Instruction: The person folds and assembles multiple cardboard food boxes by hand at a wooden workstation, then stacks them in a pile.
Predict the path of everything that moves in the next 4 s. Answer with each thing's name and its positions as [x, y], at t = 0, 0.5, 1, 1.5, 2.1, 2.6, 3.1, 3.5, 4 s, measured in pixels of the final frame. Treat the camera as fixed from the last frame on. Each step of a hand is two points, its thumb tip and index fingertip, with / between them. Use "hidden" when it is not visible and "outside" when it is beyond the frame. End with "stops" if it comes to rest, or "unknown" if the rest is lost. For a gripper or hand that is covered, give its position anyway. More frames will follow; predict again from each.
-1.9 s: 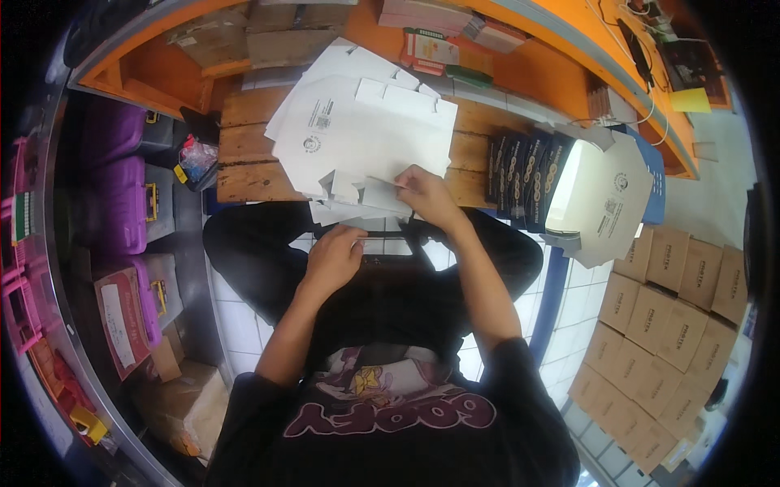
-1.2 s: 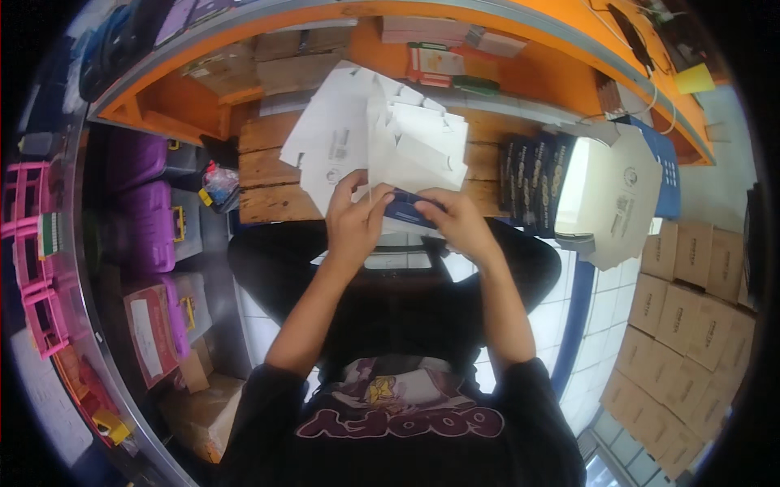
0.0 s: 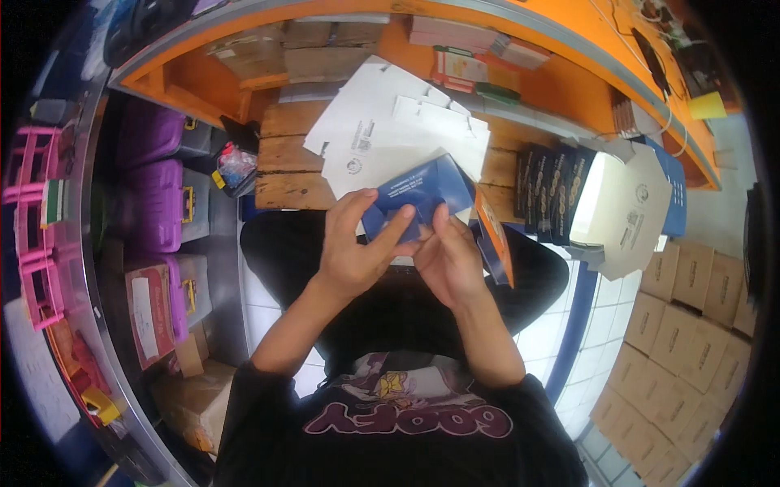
blue and white cardboard food box: [433, 205] [424, 242] [444, 218] [443, 206] [431, 207] [468, 197] [524, 209] [637, 215] [632, 218]
left hand: [408, 240]/[409, 211] [413, 293]/[395, 180] [392, 247]/[395, 218] [388, 241]/[381, 235] [373, 219]/[366, 213] [415, 239]/[413, 235] [447, 272]/[458, 271] [469, 285]/[483, 274] [435, 274]/[442, 257]
right hand: [448, 210]/[414, 202] [458, 223]/[434, 212] [436, 281]/[424, 264] [440, 250]/[448, 252] [461, 248]/[464, 242] [468, 255]/[469, 256] [479, 277]/[475, 260] [600, 265]/[595, 258] [610, 267]/[607, 256]

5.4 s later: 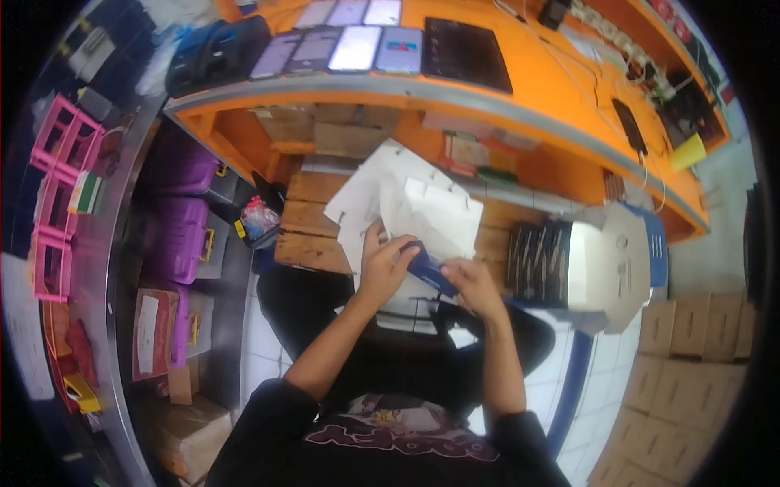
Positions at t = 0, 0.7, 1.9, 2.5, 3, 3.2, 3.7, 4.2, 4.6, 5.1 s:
blue and white cardboard food box: [412, 237] [448, 272] [462, 279] [442, 289] [432, 272] [430, 277] [441, 255] [443, 260] [436, 263] [444, 258]
left hand: [414, 253]/[411, 238] [416, 282]/[432, 270] [424, 315]/[433, 283] [420, 360]/[399, 254] [391, 297]/[409, 289] [385, 300]/[395, 287] [374, 290]/[372, 282] [390, 293]/[391, 288] [386, 278]/[381, 272] [422, 309]/[419, 304]
right hand: [443, 272]/[441, 271] [435, 288]/[432, 274] [453, 302]/[435, 296] [445, 308]/[432, 299] [418, 320]/[421, 276] [421, 334]/[415, 314] [429, 296]/[431, 301] [424, 306]/[429, 306] [463, 299]/[467, 295] [457, 312]/[457, 307]

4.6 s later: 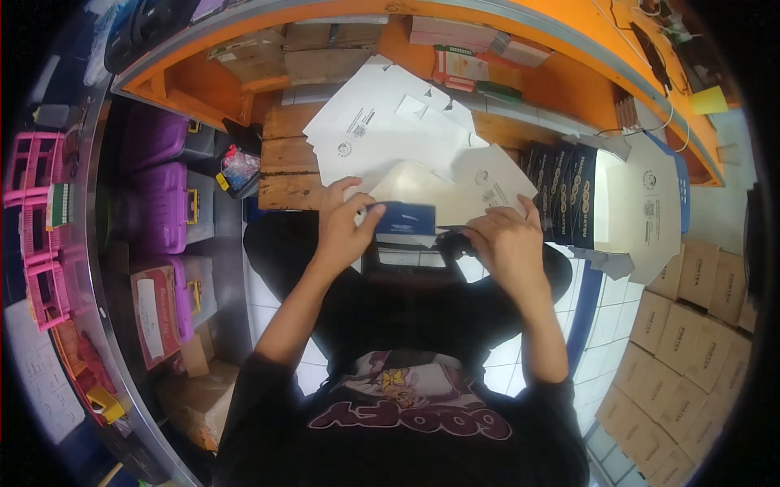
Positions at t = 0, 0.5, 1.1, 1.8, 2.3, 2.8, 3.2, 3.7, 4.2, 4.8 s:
blue and white cardboard food box: [622, 203] [622, 203] [637, 203] [431, 149] [418, 162] [414, 163] [417, 167] [415, 168] [406, 168] [417, 161]
blue and white cardboard food box: [439, 201] [449, 195] [426, 158] hidden hidden hidden hidden hidden hidden hidden
left hand: [382, 215]/[375, 208] [426, 249]/[422, 244] [459, 207]/[455, 191] [382, 149]/[378, 132] [371, 157]/[374, 144] [359, 153]/[370, 141] [362, 154]/[369, 147] [365, 154]/[368, 151] [362, 151]/[365, 152] [332, 158]/[344, 160]
right hand: [472, 234]/[476, 229] [467, 250]/[467, 244] [604, 232]/[610, 227] [465, 189]/[483, 158] [460, 155]/[455, 150] [456, 157]/[451, 147] [455, 141]/[448, 142] [459, 144]/[456, 147] [454, 145]/[451, 151] [569, 188]/[575, 189]

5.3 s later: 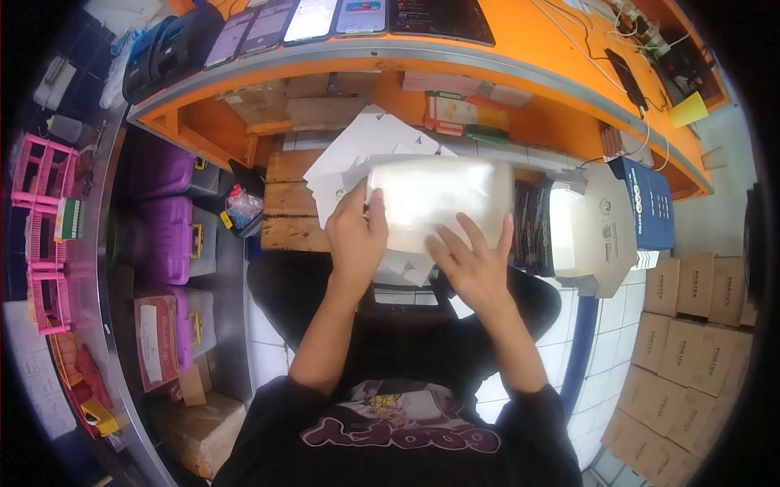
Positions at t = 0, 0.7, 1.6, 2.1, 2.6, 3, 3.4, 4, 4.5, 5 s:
blue and white cardboard food box: hidden hidden hidden hidden [413, 239] [400, 175] [400, 184] hidden hidden hidden
blue and white cardboard food box: hidden hidden hidden hidden [414, 249] [403, 195] [402, 205] hidden hidden hidden
blue and white cardboard food box: [439, 205] [410, 201] [409, 216] [411, 213] [411, 200] [399, 156] [403, 165] hidden hidden hidden
blue and white cardboard food box: [580, 231] [580, 231] [580, 231] [580, 231] [580, 231] [579, 228] [578, 223] [432, 225] [413, 198] [392, 205]
left hand: [379, 195]/[371, 179] [354, 197]/[366, 189] [361, 202]/[367, 197] [361, 198]/[356, 201] [348, 212]/[358, 206] [380, 188]/[348, 159] [393, 184]/[390, 161] [395, 253]/[401, 238] [367, 202]/[358, 196] [345, 215]/[349, 200]
right hand: [443, 254]/[441, 234] [453, 192]/[447, 190] [446, 182]/[441, 187] [452, 186]/[443, 187] [467, 218]/[467, 214] [540, 247]/[564, 234] [547, 258]/[552, 248] [459, 264]/[453, 251] [441, 245]/[439, 233] [443, 190]/[440, 186]

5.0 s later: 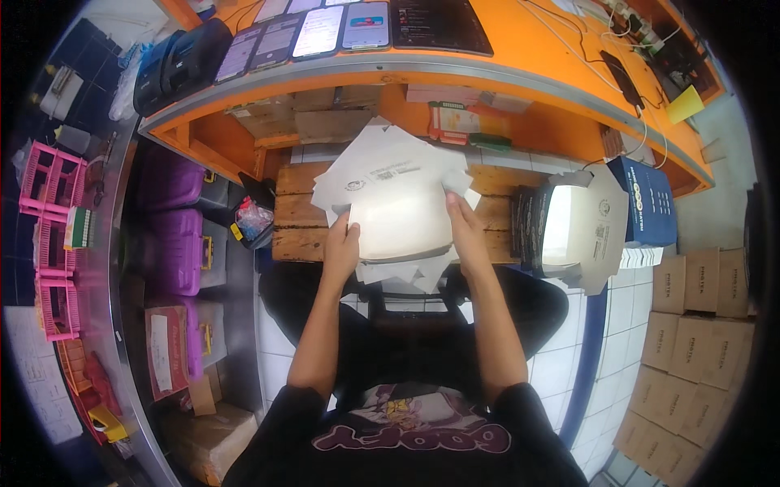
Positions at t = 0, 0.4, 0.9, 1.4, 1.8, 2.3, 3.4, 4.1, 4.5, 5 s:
left hand: [354, 225]/[357, 210] [344, 218]/[357, 204] [350, 210]/[358, 204] [357, 196]/[366, 200] [358, 202]/[369, 205] [352, 206]/[361, 203] [354, 206]/[366, 203] [359, 206]/[364, 208] [363, 204]/[367, 209] [363, 225]/[365, 222]
right hand: [449, 197]/[445, 193] [447, 198]/[440, 194] [447, 197]/[443, 190] [451, 187]/[445, 191] [454, 189]/[449, 192] [451, 193]/[446, 194] [452, 190]/[448, 193] [450, 192]/[448, 196] [452, 193]/[446, 194] [444, 219]/[443, 219]

